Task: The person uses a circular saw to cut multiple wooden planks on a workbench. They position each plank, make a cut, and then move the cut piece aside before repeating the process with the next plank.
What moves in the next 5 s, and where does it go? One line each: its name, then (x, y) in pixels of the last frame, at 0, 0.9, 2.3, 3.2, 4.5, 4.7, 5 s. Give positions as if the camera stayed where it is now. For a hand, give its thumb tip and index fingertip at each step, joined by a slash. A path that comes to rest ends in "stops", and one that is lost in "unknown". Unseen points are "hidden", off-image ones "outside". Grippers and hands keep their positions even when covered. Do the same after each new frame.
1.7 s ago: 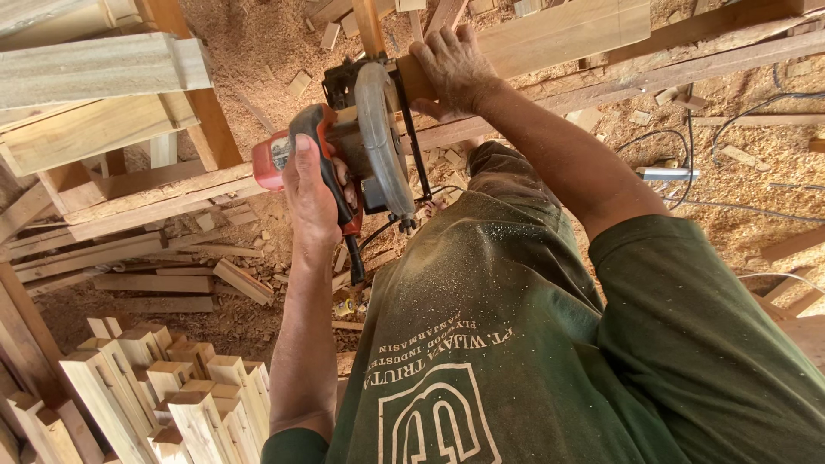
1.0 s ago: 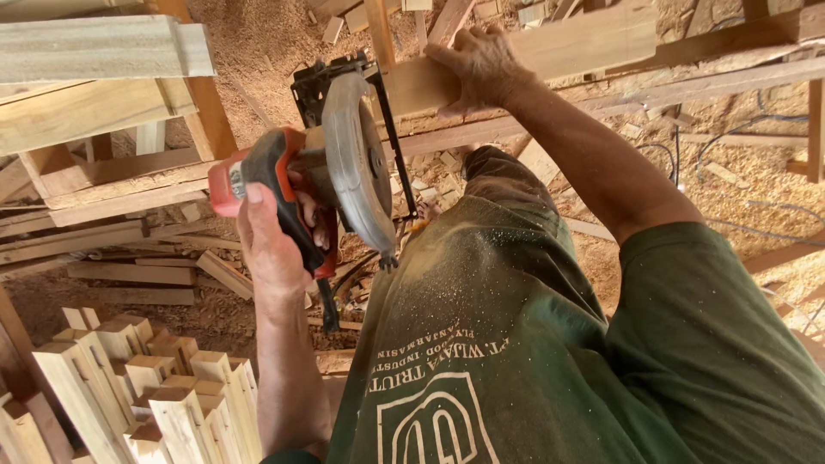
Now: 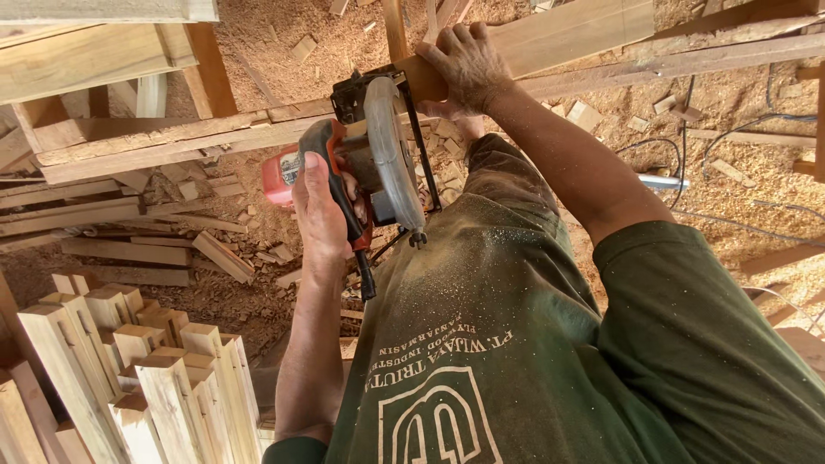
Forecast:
red and black circular saw: (356, 161) (354, 154) (345, 120) (331, 75) (352, 152) (349, 144) (343, 125)
left hand: (308, 159)/(339, 145) (305, 137)/(331, 135) (293, 109)/(322, 93) (266, 47)/(309, 60) (304, 146)/(326, 120) (299, 136)/(322, 112) (291, 114)/(317, 93)

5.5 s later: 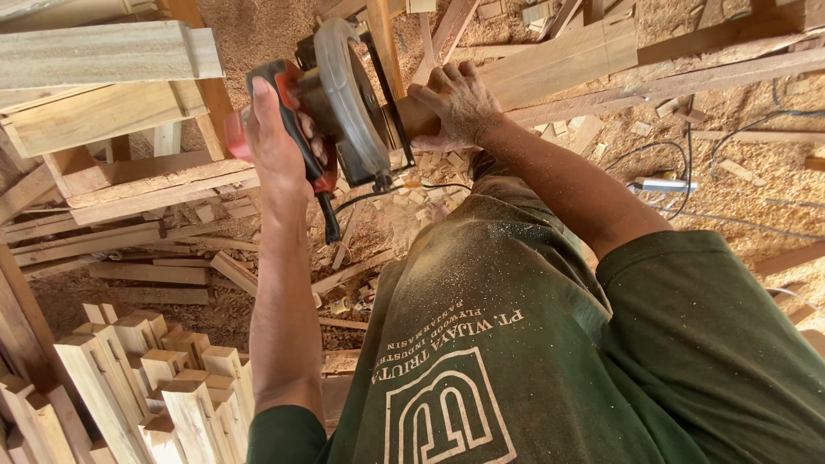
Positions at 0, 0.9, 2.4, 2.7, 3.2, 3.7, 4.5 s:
red and black circular saw: (320, 110) (282, 205) (369, 171) (369, 170) (368, 164) (362, 155) (355, 138)
left hand: (252, 89)/(295, 104) (208, 225)/(241, 187) (321, 170)/(352, 169) (322, 169)/(347, 155) (322, 164)/(345, 146) (315, 154)/(345, 143) (307, 131)/(338, 118)
right hand: (422, 152)/(412, 88) (511, 91)/(517, 100) (432, 134)/(420, 75) stops

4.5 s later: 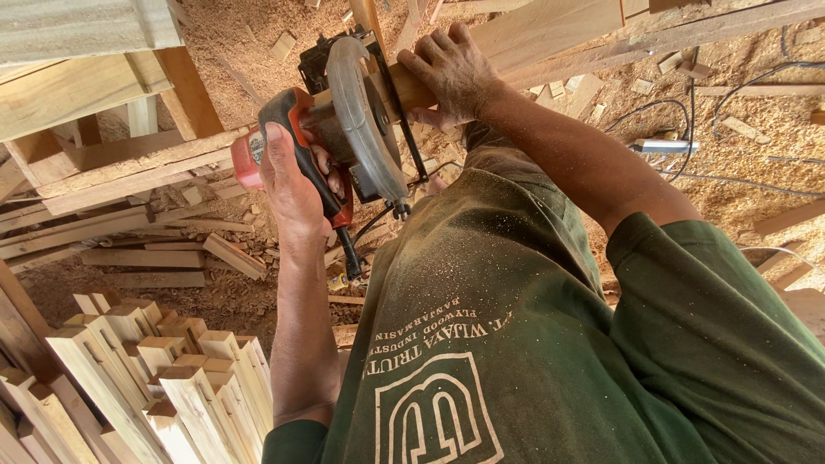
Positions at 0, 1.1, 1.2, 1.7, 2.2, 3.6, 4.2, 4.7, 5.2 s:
red and black circular saw: (325, 129) (297, 106) (295, 114) (319, 164) (355, 172) (343, 146) (325, 110) (294, 106) (286, 153)
short tan wooden plank with tenon ends: (518, 43) (519, 42) (514, 36) (510, 47) (516, 38) (520, 37) (525, 38) (520, 40) outside
left hand: (267, 127)/(305, 106) (212, 93)/(273, 106) (217, 118)/(274, 121) (248, 178)/(279, 137) (302, 178)/(322, 143) (290, 150)/(313, 118) (262, 108)/(304, 94) (209, 116)/(257, 105) (206, 178)/(236, 142)
right hand: (415, 117)/(402, 52) (434, 116)/(422, 42) (450, 102)/(444, 30) (447, 66)/(466, 51) (419, 108)/(404, 47) (420, 114)/(410, 51) (422, 119)/(412, 52) (441, 83)/(458, 38) (447, 47)/(462, 4)

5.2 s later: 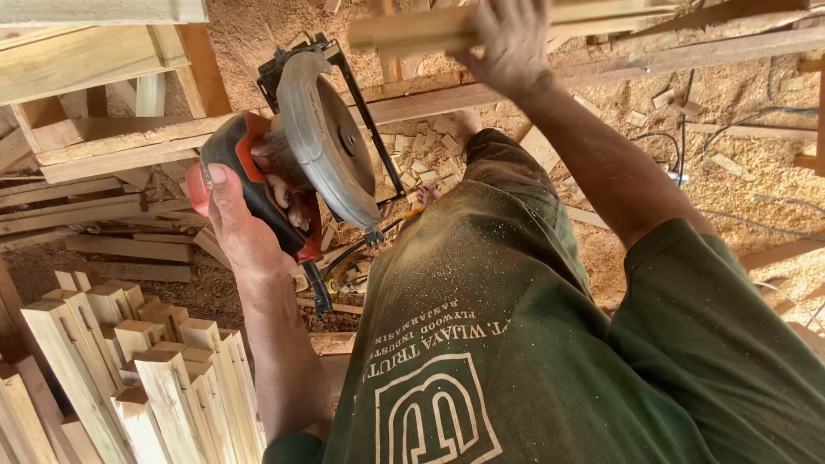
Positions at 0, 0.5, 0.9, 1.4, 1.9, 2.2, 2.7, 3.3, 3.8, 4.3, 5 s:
red and black circular saw: (294, 152) (338, 154) (353, 158) (354, 154) (355, 153) (356, 151) (353, 147) (350, 139) (347, 130) (347, 123) (343, 114)
short tan wooden plank with tenon ends: (509, 26) (520, 55) (522, 56) (522, 58) (524, 59) (525, 60) (525, 61) (528, 62) (530, 62) (532, 65) (534, 68)
left hand: (215, 168)/(246, 137) (282, 154)/(317, 140) (305, 157)/(338, 143) (307, 156)/(333, 135) (305, 151)/(335, 171) (307, 151)/(334, 137) (303, 146)/(326, 122) (300, 138)/(327, 119) (297, 129)/(326, 113) (294, 122)/(324, 103) (293, 111)/(325, 94)
right hand: (455, 68)/(473, 30) (416, 110)/(418, 42) (422, 117)/(417, 52) (421, 118)/(418, 53) (420, 116)/(418, 53) (421, 117)/(419, 54) (420, 118)/(420, 55) (422, 120)/(421, 58) stops

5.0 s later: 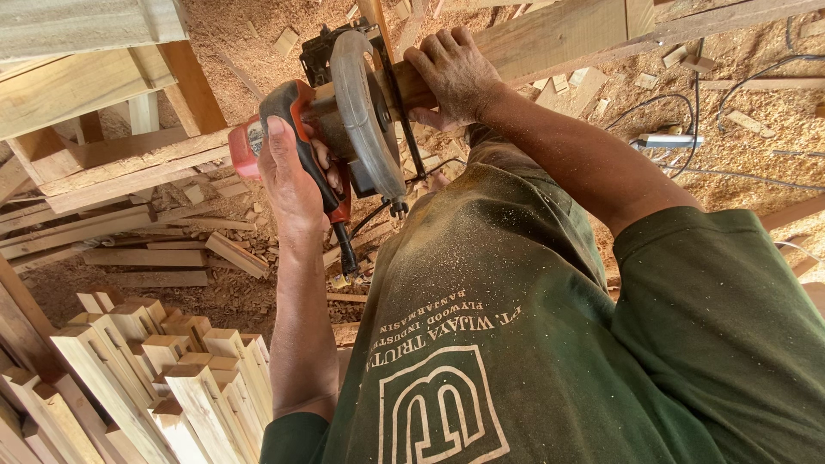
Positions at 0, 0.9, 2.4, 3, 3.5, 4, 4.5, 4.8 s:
red and black circular saw: (324, 121) (305, 56) (330, 127) (290, 97) (287, 189) (328, 109) (326, 115) (327, 116)
short tan wooden plank with tenon ends: (522, 48) (525, 40) (528, 38) (529, 36) (546, 38) outside outside outside
left hand: (269, 126)/(304, 102) (228, 37)/(279, 63) (272, 125)/(301, 100) (213, 101)/(266, 103) (225, 197)/(266, 178) (249, 119)/(269, 101) (272, 128)/(295, 113) (290, 127)/(302, 120)
right hand: (414, 119)/(410, 52) (417, 114)/(411, 51) (418, 116)/(410, 48) (424, 116)/(414, 44) outside outside outside outside

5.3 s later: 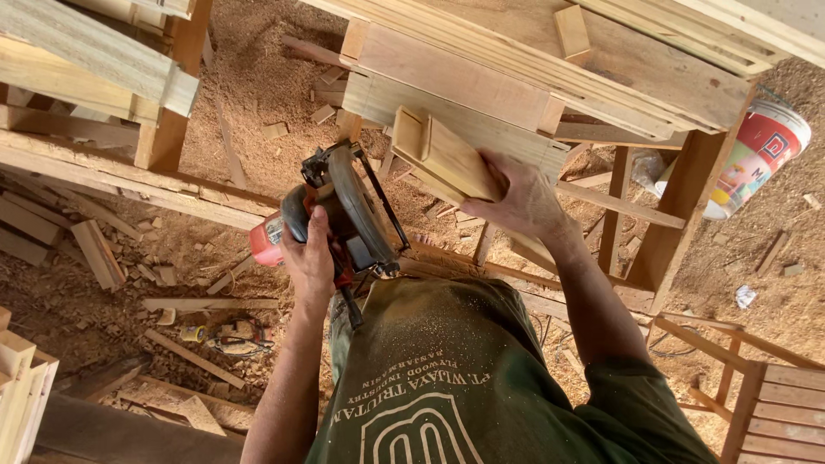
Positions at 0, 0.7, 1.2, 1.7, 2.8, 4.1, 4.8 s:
red and black circular saw: (333, 217) (317, 230) (321, 211) (309, 189) (321, 163) (302, 130) (320, 123)
short tan wooden plank with tenon ends: (470, 178) (461, 134) (395, 88) outside outside hidden hidden
left hand: (319, 210)/(314, 203) (323, 213)/(311, 207) (335, 193)/(320, 191) (329, 173)/(317, 172) (341, 152)/(326, 157) (330, 126)/(320, 131) (333, 103)/(321, 96)
right hand: (462, 206)/(481, 152) (485, 169)/(510, 114) (437, 141)/(463, 85) (199, 28)/outside (171, 32)/outside unknown

